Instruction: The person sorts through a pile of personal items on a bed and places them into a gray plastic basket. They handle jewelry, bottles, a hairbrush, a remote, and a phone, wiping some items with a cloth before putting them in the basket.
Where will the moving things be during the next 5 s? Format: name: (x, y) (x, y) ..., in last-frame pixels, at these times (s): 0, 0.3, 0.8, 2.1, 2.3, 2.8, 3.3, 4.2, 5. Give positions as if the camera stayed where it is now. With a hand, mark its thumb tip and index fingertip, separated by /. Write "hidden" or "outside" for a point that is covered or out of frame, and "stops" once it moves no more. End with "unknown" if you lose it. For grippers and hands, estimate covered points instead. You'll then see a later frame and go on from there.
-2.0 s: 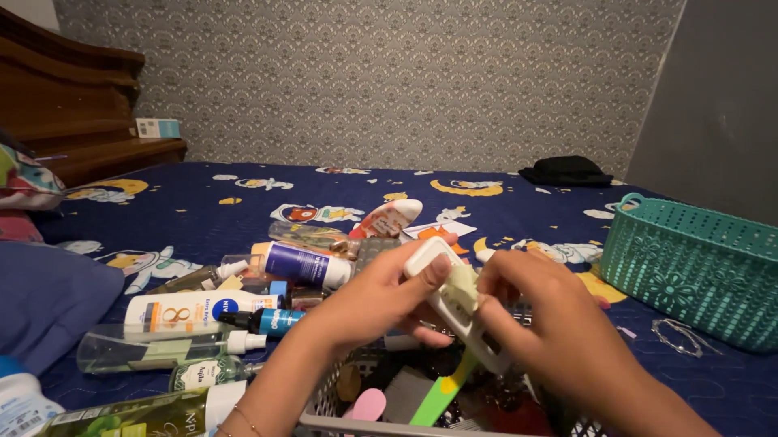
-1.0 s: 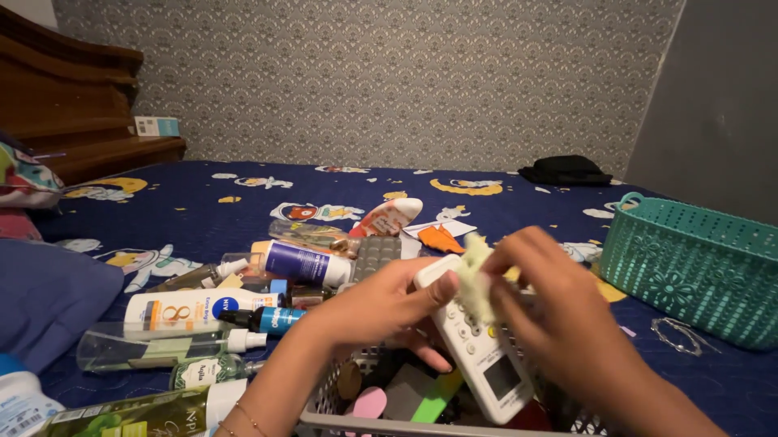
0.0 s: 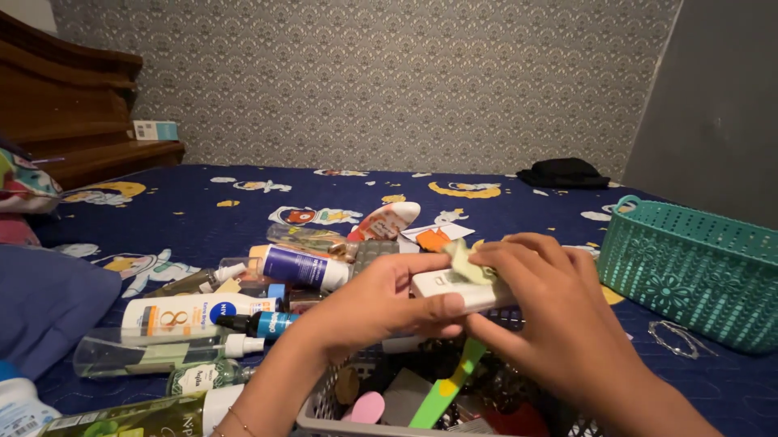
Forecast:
white remote control: (472, 291) (454, 251) (446, 252) (462, 270) (474, 265) (475, 275) (457, 279) (424, 352) (405, 379)
pale green cloth: (468, 261) (440, 235) (481, 234) (511, 286) (488, 308) (503, 263) (521, 274) (549, 289) hidden
left hand: (462, 305)/(477, 278) (454, 286)/(458, 240) (440, 284)/(444, 225) (437, 263)/(437, 224) (441, 265)/(435, 229) (443, 263)/(445, 253) (452, 301)/(455, 254) (407, 315)/(406, 313) (343, 336)/(347, 333)
right hand: (471, 321)/(474, 265) (440, 327)/(440, 246) (469, 287)/(481, 256) (471, 290)/(488, 266) (474, 291)/(498, 283) (476, 300)/(526, 284) (467, 305)/(444, 251) (555, 253)/(540, 250) (545, 321)/(535, 314)

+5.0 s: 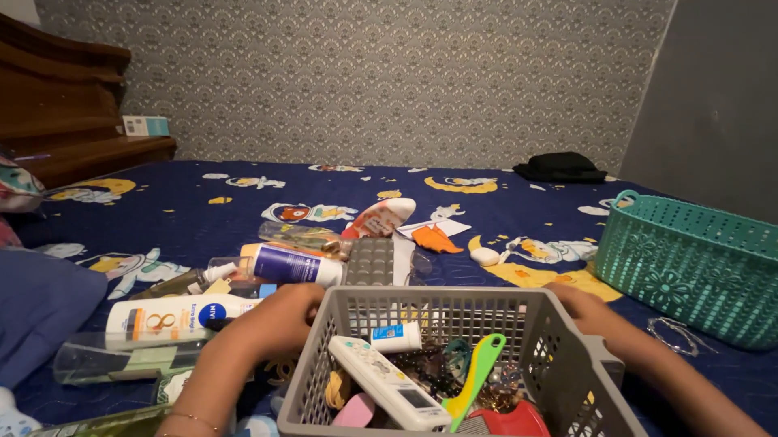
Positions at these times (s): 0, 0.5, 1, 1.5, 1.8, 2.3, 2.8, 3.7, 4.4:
pale green cloth: hidden hidden hidden (589, 313) (606, 290) (558, 339) (575, 281) (447, 275) (484, 267)
white phone in green case: hidden hidden hidden (534, 259) (559, 226) (478, 319) (439, 301) (423, 297) (426, 297)
gray plastic basket: (450, 373) (450, 373) (450, 373) (452, 376) (454, 367) (467, 393) stops
left hand: (332, 335)/(337, 333) (314, 323)/(308, 333) (319, 319)/(318, 324) (370, 309)/(351, 314) (354, 291)/(367, 292) (422, 243)/(444, 275) (428, 271)/(447, 296) (384, 229)/(439, 280) (375, 220)/(448, 284)
right hand: (538, 316)/(529, 309) (544, 335)/(526, 309) (533, 344)/(530, 324) (550, 249)/(558, 242) (588, 198)/(594, 197) (492, 270)/(495, 258) (596, 237)/(557, 189) (426, 358)/(412, 298) (440, 346)/(446, 256)

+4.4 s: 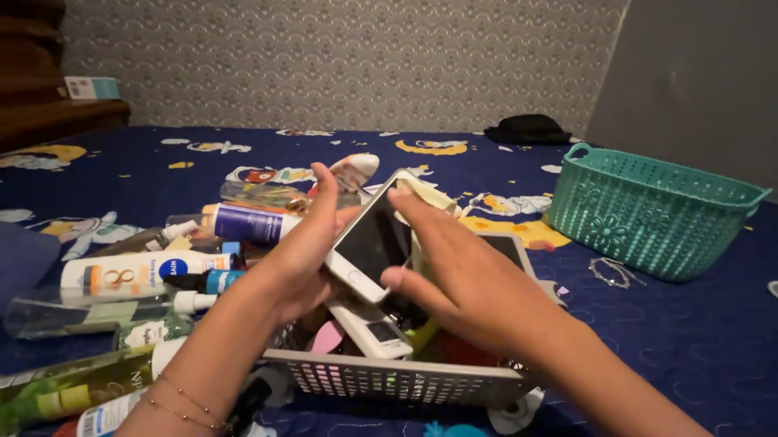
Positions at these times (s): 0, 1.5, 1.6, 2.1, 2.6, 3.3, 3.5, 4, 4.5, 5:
pale green cloth: (430, 204) (400, 229) (380, 237) (449, 223) (427, 211) (390, 192) (390, 181) (398, 173) (399, 190) (367, 219)
white phone in green case: (379, 237) (384, 236) (381, 230) (383, 211) (430, 203) (381, 233) (386, 249) (397, 270) (354, 202) (366, 201)
left hand: (326, 162)/(401, 225) (314, 160)/(401, 201) (311, 158)/(408, 216) (402, 221)/(400, 195) (384, 192)/(389, 184) (342, 180)/(372, 168) (352, 179)/(395, 190) (363, 187)/(397, 201) (278, 165)/(319, 160) (298, 166)/(346, 161)
right hand: (388, 277)/(396, 197) (413, 299)/(364, 221) (405, 312)/(348, 249) (464, 215)/(456, 189) (442, 222)/(445, 191) (382, 304)/(372, 211) (390, 292)/(368, 213) (404, 269)/(377, 208) (406, 260)/(388, 234) (380, 322)/(360, 262)

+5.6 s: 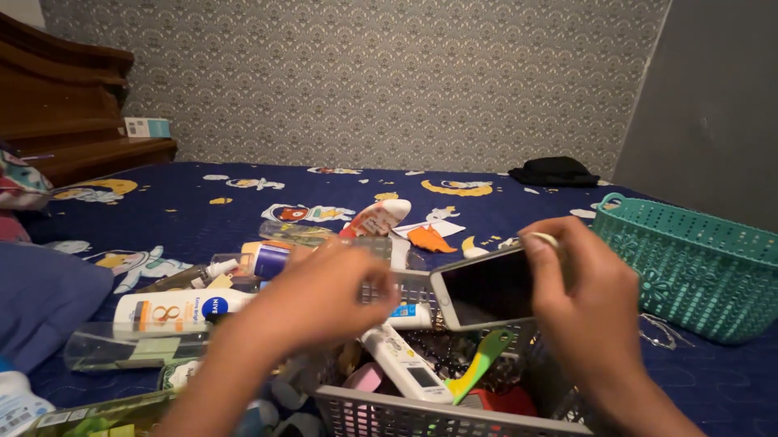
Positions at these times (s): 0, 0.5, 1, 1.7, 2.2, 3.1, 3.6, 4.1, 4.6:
pale green cloth: (543, 240) (515, 304) (491, 358) (508, 354) (502, 346) (522, 254) (463, 273) (465, 308) (485, 307)
white phone in green case: (492, 288) (469, 328) (468, 353) (489, 369) stops
blue dropper bottle with black cap: (255, 321) (255, 321) (255, 321) (268, 288) (257, 298) (236, 316) stops
small piece of jewelry: hidden hidden hidden hidden hidden hidden (445, 259) (470, 282) (456, 266)
left hand: (389, 306)/(388, 312) (393, 372)/(364, 354) (297, 283)/(321, 289) (287, 286)/(272, 262) (280, 297)/(284, 290) (489, 294)/(486, 280) (458, 271)/(454, 243) (460, 285)/(472, 271) (449, 265)/(451, 254)
right hand: (534, 239)/(524, 244) (502, 304)/(505, 309) (517, 390)/(509, 389) (488, 338)/(496, 348) (485, 329)/(487, 345) (530, 233)/(520, 241) (488, 286)/(463, 261) (490, 289)/(501, 302) (474, 289)/(464, 263)

